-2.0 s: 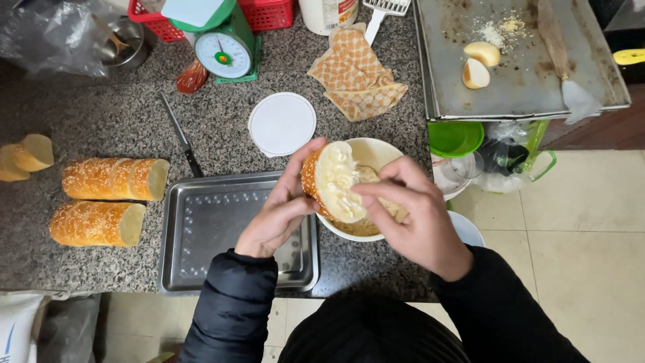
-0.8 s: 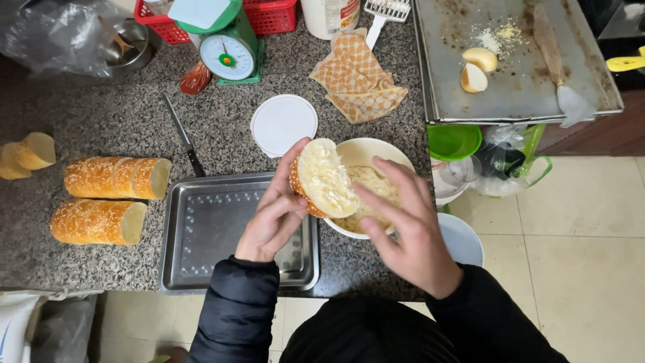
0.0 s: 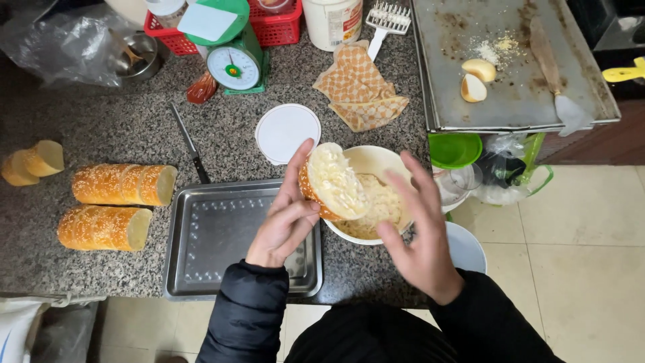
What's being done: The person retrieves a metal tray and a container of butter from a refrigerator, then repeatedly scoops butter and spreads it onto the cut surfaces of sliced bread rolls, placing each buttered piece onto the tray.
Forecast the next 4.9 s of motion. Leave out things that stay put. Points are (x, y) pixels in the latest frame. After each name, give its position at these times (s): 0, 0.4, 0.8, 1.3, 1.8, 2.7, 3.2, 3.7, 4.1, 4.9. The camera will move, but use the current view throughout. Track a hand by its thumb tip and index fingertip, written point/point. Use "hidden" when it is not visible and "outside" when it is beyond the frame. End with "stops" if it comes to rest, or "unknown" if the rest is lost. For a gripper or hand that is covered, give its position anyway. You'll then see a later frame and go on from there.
sesame bread slice: (333, 183) (372, 184) (397, 197) (373, 197) (373, 202) (369, 192) (339, 182) (333, 186) (325, 207) (197, 226)
left hand: (322, 208)/(311, 142) (354, 216)/(343, 165) (401, 246)/(419, 141) (367, 224)/(388, 182) (366, 224)/(385, 186) (368, 223)/(384, 180) (325, 207)/(328, 144) (318, 214)/(318, 150) (314, 235)/(309, 167) (189, 240)/(176, 218)
right hand: (374, 222)/(384, 176) (391, 205)/(403, 168) (415, 198)/(409, 161) (452, 177)/(450, 162) (459, 177)/(450, 170) (463, 179)/(449, 175) (383, 193)/(377, 179) (394, 202)/(380, 190) (367, 218)/(345, 195) (228, 229)/(236, 215)

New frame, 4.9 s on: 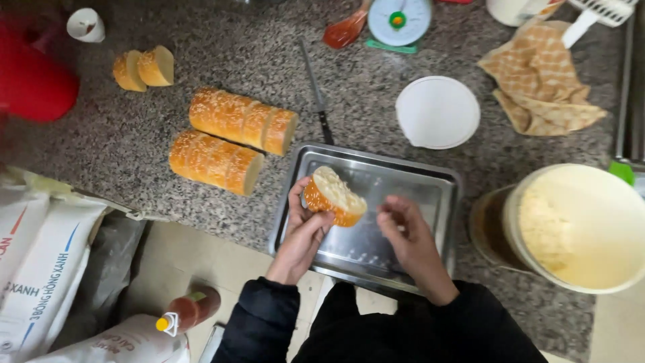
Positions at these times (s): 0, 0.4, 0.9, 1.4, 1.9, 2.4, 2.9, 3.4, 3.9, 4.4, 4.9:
sesame bread slice: (335, 197) (325, 170) (325, 160) (320, 157) stops
sesame bread slice: (281, 132) (281, 132) (281, 132) (281, 132) (277, 125) (358, 143) (639, 223) (543, 231) (549, 234) (604, 210) (583, 208)
left hand: (333, 212)/(312, 180) (320, 178)/(300, 162) (312, 175)/(298, 154) (277, 174)/(275, 170) (272, 150)/(271, 147) (371, 176)/(332, 117) (605, 260)/outside (522, 248)/(560, 219) (527, 248)/(566, 223) (572, 229)/(604, 157) (544, 229)/(580, 157)
right hand: (383, 215)/(386, 199) (341, 176)/(349, 177) (344, 163)/(353, 169) (308, 102)/(320, 96) (283, 110)/(293, 94) (387, 179)/(405, 137) outside outside outside outside outside

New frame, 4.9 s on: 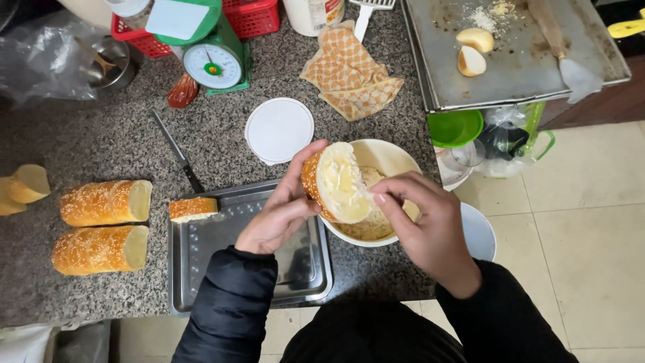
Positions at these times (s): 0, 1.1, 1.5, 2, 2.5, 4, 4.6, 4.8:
sesame bread slice: (337, 183) (330, 188) (327, 182) (327, 179) (386, 199) (381, 199) (337, 178) (332, 177)
left hand: (314, 212)/(323, 143) (307, 215)/(311, 145) (303, 209)/(306, 142) (316, 213)/(298, 146) (387, 251)/(396, 143) (370, 220)/(392, 186) (316, 203)/(320, 138) (312, 202)/(315, 138)
right hand: (376, 195)/(367, 191) (383, 193)/(392, 155) (367, 210)/(365, 197) (343, 228)/(368, 180) (403, 202)/(397, 164) (470, 164)/(458, 162) (381, 194)/(372, 184) (368, 219)/(355, 201)

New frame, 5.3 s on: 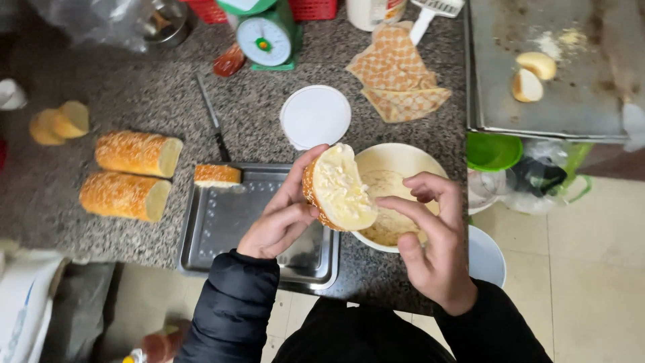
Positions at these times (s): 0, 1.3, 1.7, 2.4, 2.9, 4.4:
sesame bread slice: (339, 188) (265, 178) stops
sesame bread slice: (152, 200) (152, 200) (152, 200) (144, 193) (179, 197) (403, 187)
left hand: (319, 213)/(325, 149) (250, 192)/(243, 178) (181, 215)/(182, 201) (139, 188)/(144, 209) (165, 206)/(151, 181) (386, 212)/(415, 183)
right hand: (399, 236)/(376, 203) (278, 178)/(297, 180) (290, 169)/(307, 168) (252, 175)/(271, 160) (246, 223)/(253, 179) (501, 211)/(491, 199)

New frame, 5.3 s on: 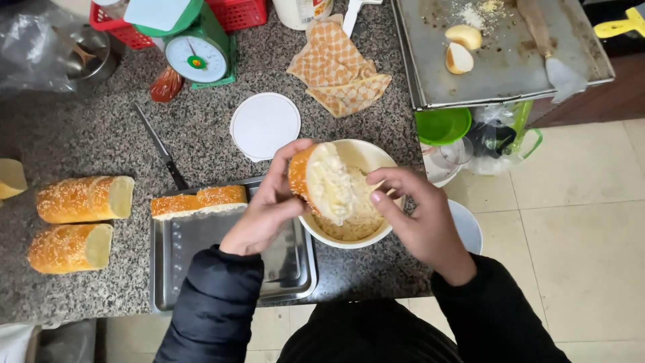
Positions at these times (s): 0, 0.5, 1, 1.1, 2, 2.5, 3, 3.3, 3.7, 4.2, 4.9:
sesame bread slice: (322, 183) (330, 200) (311, 189) (312, 189) (304, 188) (318, 201) (294, 185) (334, 184) (374, 202) (365, 191) (358, 197)
left hand: (303, 208)/(309, 141) (308, 225)/(314, 156) (294, 215)/(297, 152) (297, 215)/(300, 152) (288, 215)/(287, 148) (297, 228)/(301, 157) (281, 214)/(268, 144) (321, 222)/(305, 158) (374, 248)/(391, 149) (355, 218)/(375, 185) (351, 215)/(366, 188)
right hand: (374, 195)/(369, 178) (353, 183)/(343, 175) (360, 214)/(357, 200) (335, 232)/(331, 213) (356, 219)/(342, 199) (353, 198)/(344, 189) (358, 216)/(354, 193) (347, 219)/(364, 175) (387, 208)/(381, 167) (447, 169)/(439, 158) (441, 169)/(428, 165)

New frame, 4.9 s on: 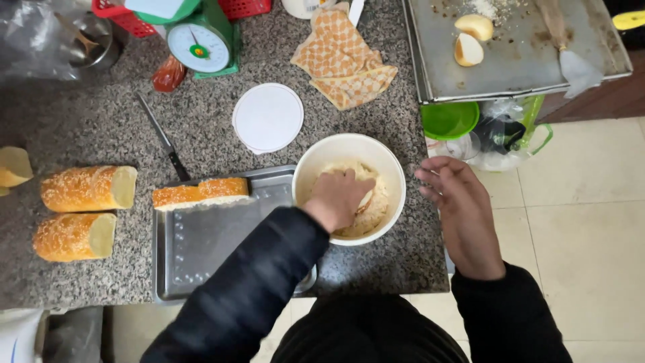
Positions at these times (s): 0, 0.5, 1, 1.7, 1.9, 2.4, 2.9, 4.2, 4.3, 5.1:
sesame bread slice: (361, 193) (341, 181) (328, 197) (321, 196) (321, 200) (326, 207) (320, 209) (236, 230) (249, 220) (270, 181)
left hand: (353, 211)/(369, 184) (336, 209)/(353, 151) (304, 220)/(319, 157) (303, 221)/(315, 155) (310, 221)/(319, 159) (311, 228)/(319, 166) (304, 231)/(310, 162) (224, 241)/(206, 227) (227, 237)/(220, 221) (251, 208)/(245, 187)
right hand: (447, 167)/(433, 162) (437, 165)/(429, 160) (355, 169)/(351, 157) (337, 208)/(336, 204) (332, 208)/(336, 208) (350, 177)/(361, 170) (339, 215)/(365, 154) (264, 232)/(273, 221) (274, 215)/(283, 209) (291, 171)/(306, 176)

